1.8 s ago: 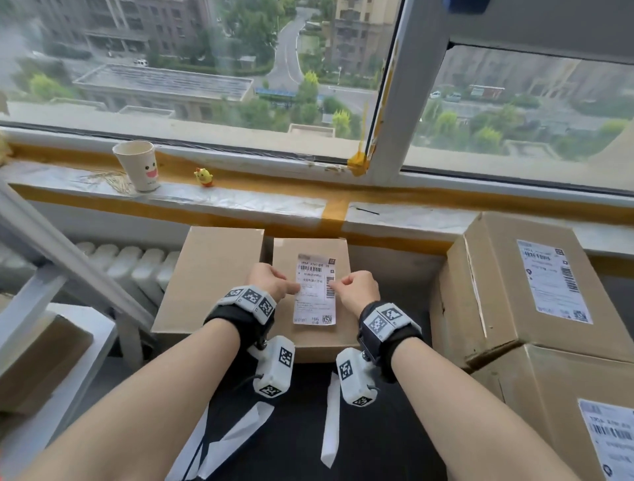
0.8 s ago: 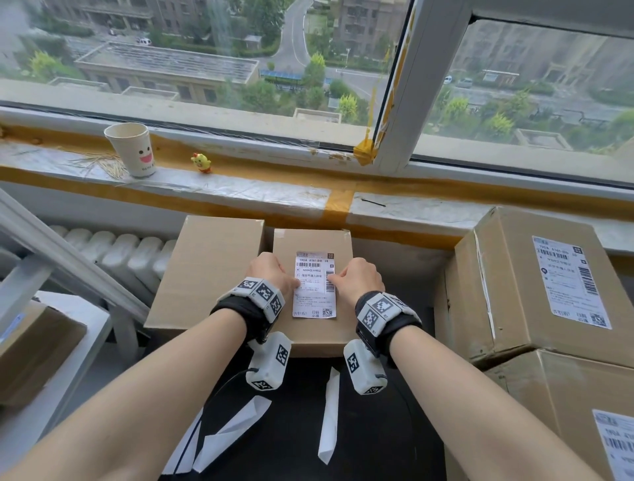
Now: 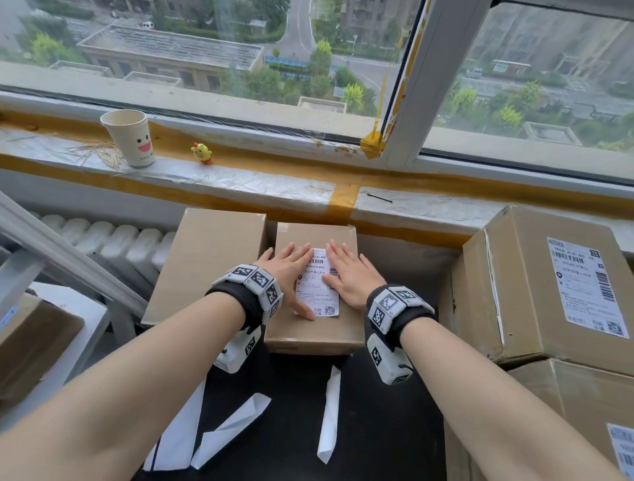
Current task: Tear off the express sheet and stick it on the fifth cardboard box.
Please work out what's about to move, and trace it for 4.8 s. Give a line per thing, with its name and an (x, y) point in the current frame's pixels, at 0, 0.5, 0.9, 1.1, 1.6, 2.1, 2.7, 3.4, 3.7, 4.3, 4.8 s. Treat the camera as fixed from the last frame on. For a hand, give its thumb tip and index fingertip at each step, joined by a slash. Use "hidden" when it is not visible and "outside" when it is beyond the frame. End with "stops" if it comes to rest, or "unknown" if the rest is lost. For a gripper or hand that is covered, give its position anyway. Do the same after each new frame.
small cardboard box: (315, 288) (315, 288) (315, 288) (315, 288) (315, 288) (315, 288) (315, 288) (315, 293) (339, 305) (395, 309) (409, 309)
white printed shipping label: (317, 283) (316, 283) (315, 284) (315, 284) (315, 284) (315, 284) (315, 284) (319, 288) (345, 300) (406, 305) (418, 304)
left hand: (314, 315)/(313, 245) (313, 315)/(313, 256) (307, 304)/(310, 267) (306, 334)/(316, 295) (298, 347)/(287, 298) (296, 348)/(285, 287) (297, 345)/(292, 269) (300, 335)/(298, 277) (317, 351)/(306, 313) (370, 355)/(363, 306) (350, 332)/(351, 316)
right hand: (323, 274)/(328, 243) (323, 281)/(329, 246) (331, 310)/(343, 269) (332, 317)/(331, 286) (309, 332)/(321, 297) (297, 324)/(299, 292) (299, 282)/(300, 254) (339, 319)/(372, 292) (361, 347)/(382, 321) (398, 350)/(428, 319) (399, 340)/(407, 326)

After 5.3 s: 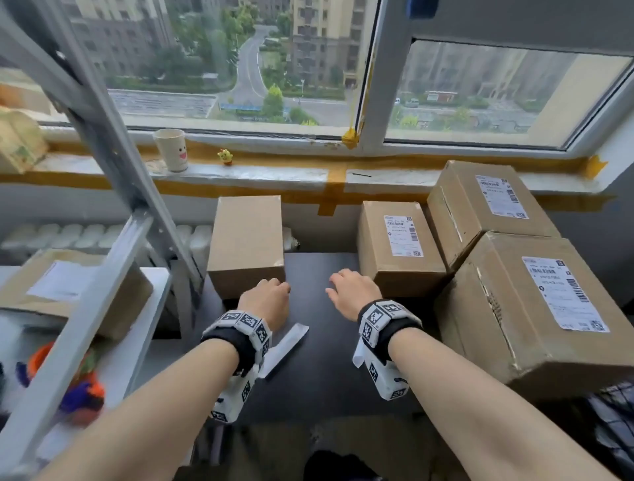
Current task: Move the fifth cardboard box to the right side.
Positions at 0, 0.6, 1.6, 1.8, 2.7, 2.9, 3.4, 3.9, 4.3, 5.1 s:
white printed shipping label: hidden (233, 350) (239, 345) (241, 346) (218, 338) (213, 321) (230, 318) (227, 332) (230, 339) (241, 345)
left hand: (283, 292)/(285, 291) (204, 390)/(213, 376) (222, 364)/(218, 352) (226, 361)/(223, 353) (204, 340)/(208, 344) (204, 322)/(209, 331) (230, 299)/(226, 310) (223, 301)/(226, 308) (234, 305)/(231, 313) (240, 322)/(238, 326)
right hand: (326, 285)/(331, 280) (247, 371)/(252, 354) (251, 371)/(247, 347) (254, 374)/(248, 351) (221, 371)/(227, 339) (231, 343)/(223, 330) (238, 311)/(226, 295) (239, 319)/(226, 303) (245, 324)/(228, 308) (232, 323)/(233, 326)

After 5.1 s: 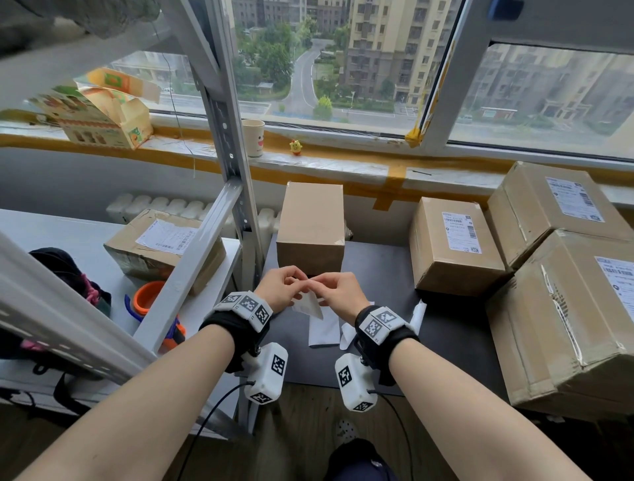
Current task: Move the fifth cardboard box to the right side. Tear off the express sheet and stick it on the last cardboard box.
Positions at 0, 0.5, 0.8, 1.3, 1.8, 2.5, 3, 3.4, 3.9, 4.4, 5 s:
white printed shipping label: (308, 303) (304, 302) (315, 291) (336, 286) (357, 282) (344, 277) (325, 264) (323, 232) (319, 200) (312, 202) (312, 212)
translucent label backing paper: hidden hidden (305, 293) (302, 295) (298, 305) stops
left hand: (311, 281)/(308, 285) (311, 280)/(306, 284) (297, 288)/(298, 293) (283, 304)/(284, 303) (274, 319)/(275, 314) (317, 276)/(316, 283) (315, 253)/(315, 257) (309, 231)/(310, 234) (304, 203)/(304, 204) (300, 206)/(298, 205) (300, 218)/(299, 218)
right hand: (304, 281)/(303, 285) (312, 279)/(312, 283) (330, 278)/(329, 284) (361, 275)/(358, 278) (379, 266)/(378, 268) (353, 263)/(352, 267) (325, 258)/(327, 261) (328, 249)/(331, 251) (335, 211)/(334, 214) (324, 214)/(326, 213) (322, 220)/(328, 214)

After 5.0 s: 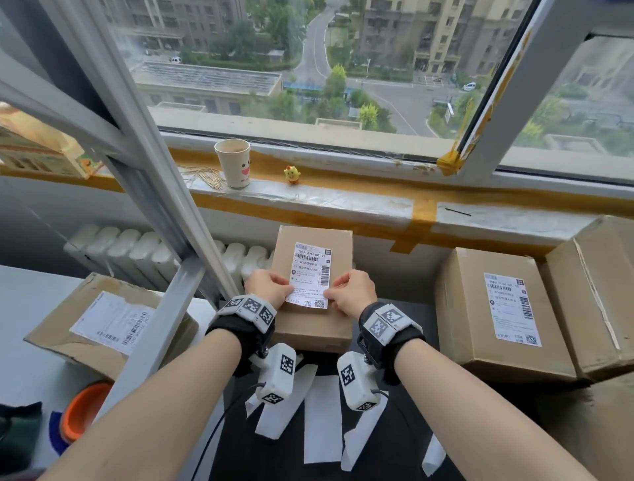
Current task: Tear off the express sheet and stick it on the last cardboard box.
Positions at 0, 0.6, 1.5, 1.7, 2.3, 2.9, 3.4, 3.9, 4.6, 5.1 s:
taller small cardboard box: (311, 286) (311, 286) (311, 286) (311, 286) (311, 286) (312, 287) (313, 286) (314, 284) (382, 296) (399, 304)
white printed shipping label: (309, 276) (310, 279) (310, 279) (310, 277) (312, 277) (312, 279) (312, 279) (312, 277) (386, 289) (406, 296)
left hand: (293, 287)/(292, 286) (291, 289)/(281, 279) (298, 281)/(298, 256) (292, 277)/(293, 251) (293, 285)/(291, 258) (302, 311)/(288, 264) (300, 308)/(261, 268) (300, 306)/(278, 292) (357, 320)/(350, 295) (384, 337)/(374, 300)
right hand: (322, 292)/(330, 288) (325, 291)/(330, 286) (319, 273)/(323, 248) (304, 278)/(305, 252) (311, 329)/(305, 296) (330, 325)/(331, 290) (337, 329)/(331, 295) (329, 302)/(361, 272) (406, 316)/(433, 289) (420, 322)/(428, 295)

